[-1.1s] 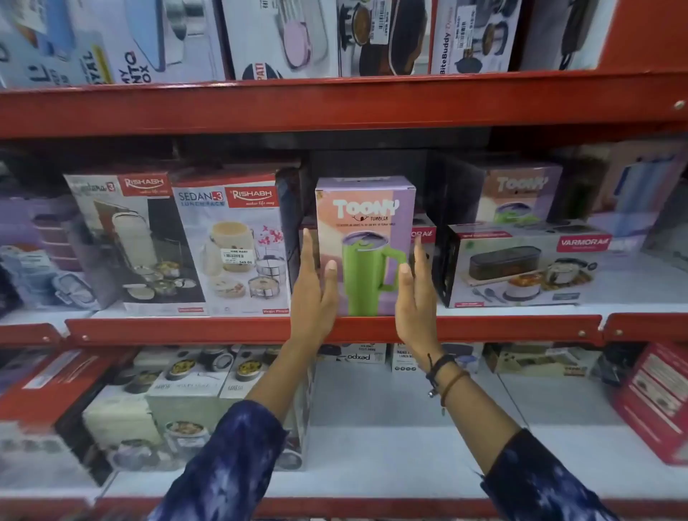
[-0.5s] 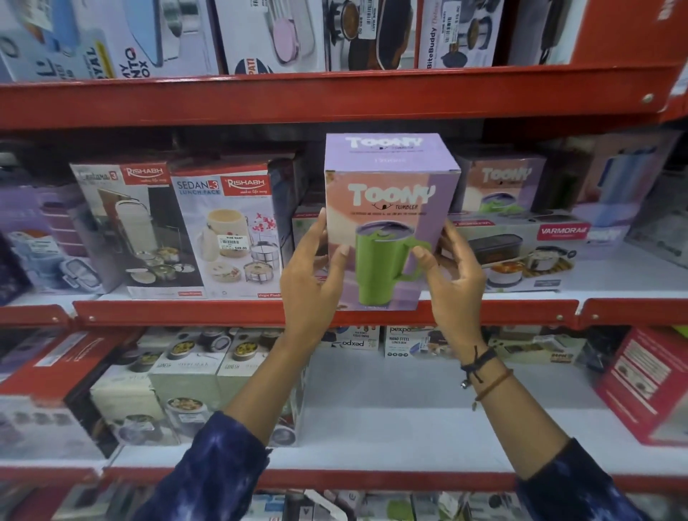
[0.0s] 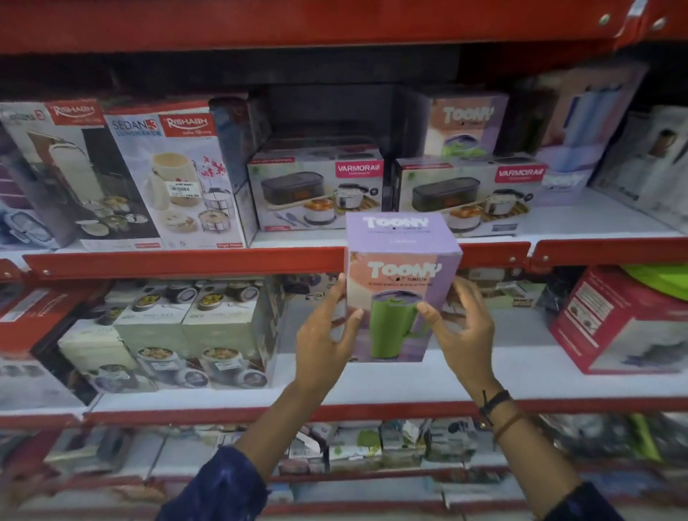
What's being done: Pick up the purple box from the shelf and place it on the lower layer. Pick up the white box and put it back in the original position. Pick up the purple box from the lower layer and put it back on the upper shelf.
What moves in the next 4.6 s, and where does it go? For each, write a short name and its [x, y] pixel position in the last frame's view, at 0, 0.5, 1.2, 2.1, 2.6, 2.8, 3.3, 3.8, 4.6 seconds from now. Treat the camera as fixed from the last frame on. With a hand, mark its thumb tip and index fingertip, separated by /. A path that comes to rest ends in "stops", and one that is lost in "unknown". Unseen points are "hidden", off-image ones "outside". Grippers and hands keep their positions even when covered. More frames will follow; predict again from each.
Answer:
purple Toony box with green tumbler picture: [397, 288] [396, 335] [394, 348] stops
white Varmora lunch box carton: [468, 197] [468, 197] [468, 197] [445, 204] [389, 258] [375, 253] [323, 193] [316, 206] [315, 207]
left hand: [361, 312]/[343, 276] [368, 352]/[360, 326] [382, 239]/[378, 222] [370, 211]/[354, 198] [313, 264]/[296, 250] [299, 262]/[278, 247] [311, 223]/[254, 177] [312, 227]/[264, 197] [367, 331]/[351, 306]
right hand: [424, 302]/[437, 282] [416, 348]/[428, 326] [514, 241]/[521, 226] [516, 209]/[534, 189] [464, 265]/[476, 246] [451, 259]/[466, 238] [389, 202]/[404, 182] [377, 219]/[394, 201] [447, 327]/[447, 312]

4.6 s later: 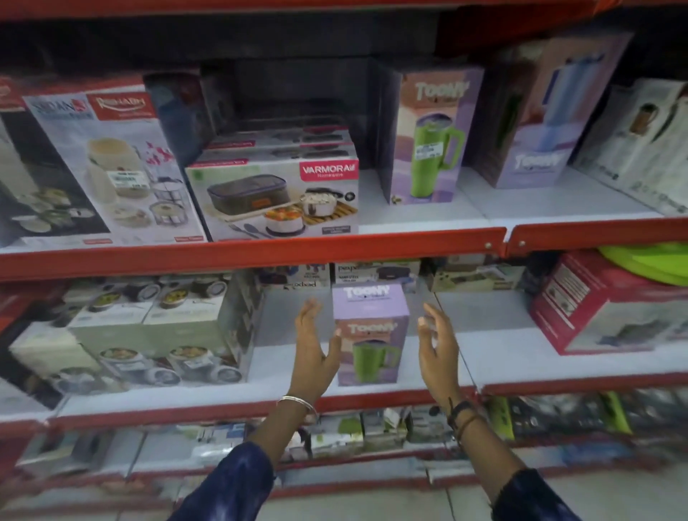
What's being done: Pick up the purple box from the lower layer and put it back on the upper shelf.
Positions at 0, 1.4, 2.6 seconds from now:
purple Toony box with green tumbler picture: [370, 335] [394, 317] [451, 160]
left hand: [338, 327]/[323, 301] [350, 314]/[347, 293] [425, 180]/[407, 134]
right hand: [421, 319]/[422, 303] [441, 297]/[431, 282] [473, 172]/[509, 124]

